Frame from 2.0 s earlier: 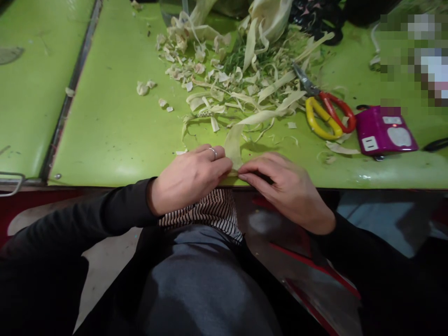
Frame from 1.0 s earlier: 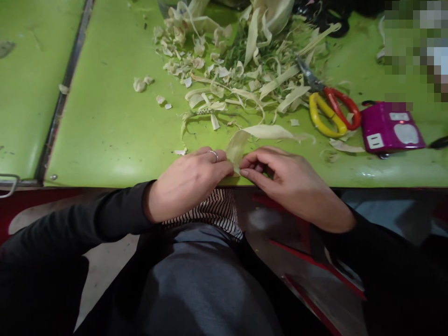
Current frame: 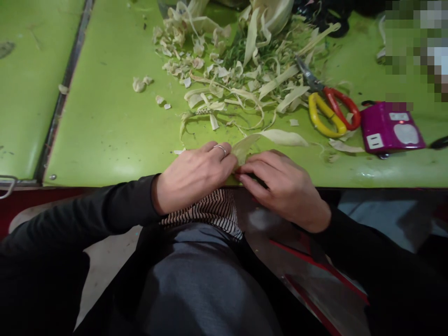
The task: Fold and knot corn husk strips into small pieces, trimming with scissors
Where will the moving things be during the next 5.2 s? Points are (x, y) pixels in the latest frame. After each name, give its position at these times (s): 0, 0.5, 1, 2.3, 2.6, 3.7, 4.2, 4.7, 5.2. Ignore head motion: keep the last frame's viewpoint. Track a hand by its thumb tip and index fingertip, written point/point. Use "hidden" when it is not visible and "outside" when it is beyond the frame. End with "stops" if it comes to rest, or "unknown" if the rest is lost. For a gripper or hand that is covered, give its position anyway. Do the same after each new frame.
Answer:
pale corn husk strip: (255, 137) (246, 130) (243, 128) (257, 138) (251, 131) (246, 127) (245, 124) (249, 129) (247, 124)
left hand: (225, 168)/(220, 169) (226, 164)/(218, 167) (222, 164)/(217, 171) (227, 166)/(222, 166) (227, 163)/(221, 164) (226, 166)/(225, 168) (226, 161)/(223, 163) (226, 150)/(222, 154) (226, 154)/(226, 161)
right hand: (241, 172)/(235, 175) (239, 170)/(241, 173) (240, 168)/(241, 170) (243, 171)/(238, 170) (242, 165)/(242, 166) (243, 167)/(239, 168) (241, 162)/(239, 165) (244, 158)/(248, 162) (243, 164)/(239, 166)

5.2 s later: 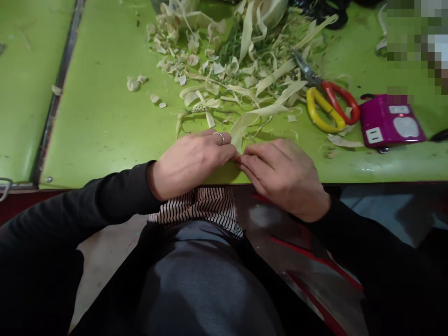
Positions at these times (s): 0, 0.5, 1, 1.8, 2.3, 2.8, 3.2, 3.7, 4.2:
pale corn husk strip: (244, 121) (238, 118) (237, 116) (234, 116) (236, 118) (247, 118) (249, 125) (245, 121) (253, 115)
left hand: (223, 152)/(224, 159) (227, 156)/(222, 159) (224, 147)/(220, 152) (231, 153)/(222, 155) (233, 150)/(222, 151) (229, 142)/(223, 146) (235, 107)/(240, 108) (238, 93)/(237, 96) (238, 96)/(234, 110)
right hand: (241, 161)/(237, 164) (240, 158)/(239, 156) (242, 155)/(240, 158) (241, 154)/(240, 158) (240, 152)/(237, 156) (240, 150)/(241, 153) (248, 114)/(249, 121) (257, 107)/(248, 113) (253, 112)/(246, 121)

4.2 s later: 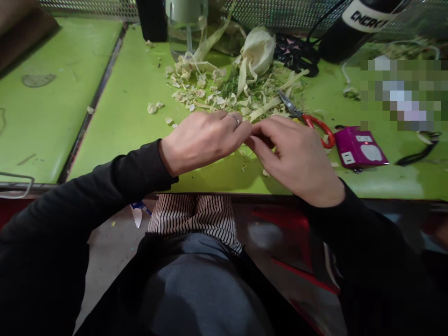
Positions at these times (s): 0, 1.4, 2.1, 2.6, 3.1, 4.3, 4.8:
pale corn husk strip: (248, 138) (240, 141) (250, 141) (250, 138) (253, 138) (246, 145) (240, 150)
left hand: (236, 125)/(233, 134) (221, 136)/(218, 146) (235, 133)/(239, 139) (243, 135)/(242, 136) (245, 137)/(241, 139) (235, 144)/(235, 145) (229, 146)/(226, 149)
right hand: (248, 136)/(243, 143) (243, 145)/(242, 151) (251, 143)/(248, 152) (253, 141)/(251, 148) (250, 144)/(258, 144) (245, 146)/(241, 140) (246, 154)/(239, 153)

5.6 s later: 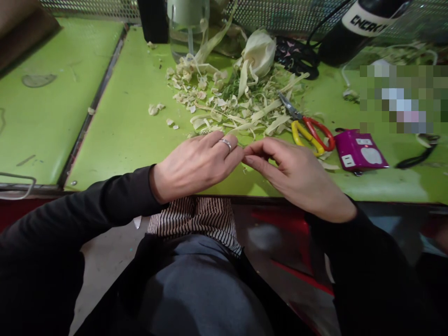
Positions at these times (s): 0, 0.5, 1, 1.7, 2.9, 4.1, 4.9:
pale corn husk strip: (243, 161) (236, 162) (242, 153) (238, 143) (247, 149) (246, 140) (251, 146)
left hand: (228, 153)/(229, 155) (228, 159)/(220, 163) (229, 155)/(228, 159) (230, 149)/(227, 146) (247, 140)/(241, 149) (253, 160)/(231, 144) (255, 166)/(234, 155)
right hand: (244, 156)/(241, 159) (242, 166)/(236, 162) (245, 151)/(242, 154) (240, 137)/(242, 139) (244, 131)/(244, 129) (245, 139)/(247, 139) (247, 148)/(244, 141)

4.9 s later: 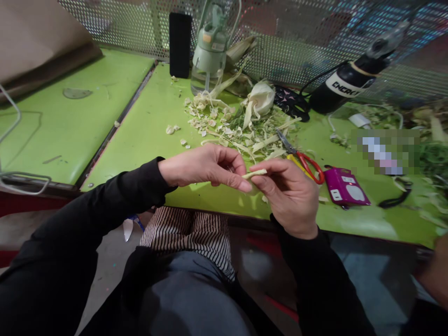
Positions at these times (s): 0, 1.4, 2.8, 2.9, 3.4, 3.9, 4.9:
pale corn husk strip: (254, 174) (250, 173) (249, 184) (250, 181) (254, 179) (249, 173) (245, 167)
left hand: (257, 191)/(240, 179) (250, 183)/(242, 175) (245, 199)/(238, 188) (243, 195)/(239, 186) (249, 188)/(245, 191) (243, 177)/(243, 176) (241, 167)/(244, 165)
right hand: (251, 175)/(249, 169) (248, 169)/(252, 170) (241, 187)/(246, 182) (243, 185)/(243, 178) (244, 182)/(245, 176) (249, 171)/(251, 171) (249, 172)/(250, 168)

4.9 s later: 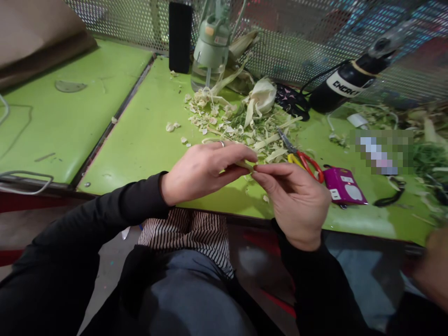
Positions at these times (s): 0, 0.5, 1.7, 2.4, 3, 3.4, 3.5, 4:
pale corn husk strip: (249, 167) (250, 172) (251, 173) (246, 178) (245, 178) (249, 171) (249, 172) (243, 178)
left hand: (245, 167)/(248, 165) (243, 169)/(247, 169) (252, 177)/(238, 173) (245, 184)/(232, 183) (248, 184)/(242, 180) (248, 175)/(242, 174) (248, 176)/(242, 176) (244, 182)/(238, 182)
right hand: (253, 172)/(253, 168) (247, 175)/(251, 171) (256, 169)/(255, 169) (257, 172)/(255, 174) (252, 174)/(254, 171) (246, 180)/(248, 186) (246, 180)/(248, 182) (246, 186)/(241, 176)

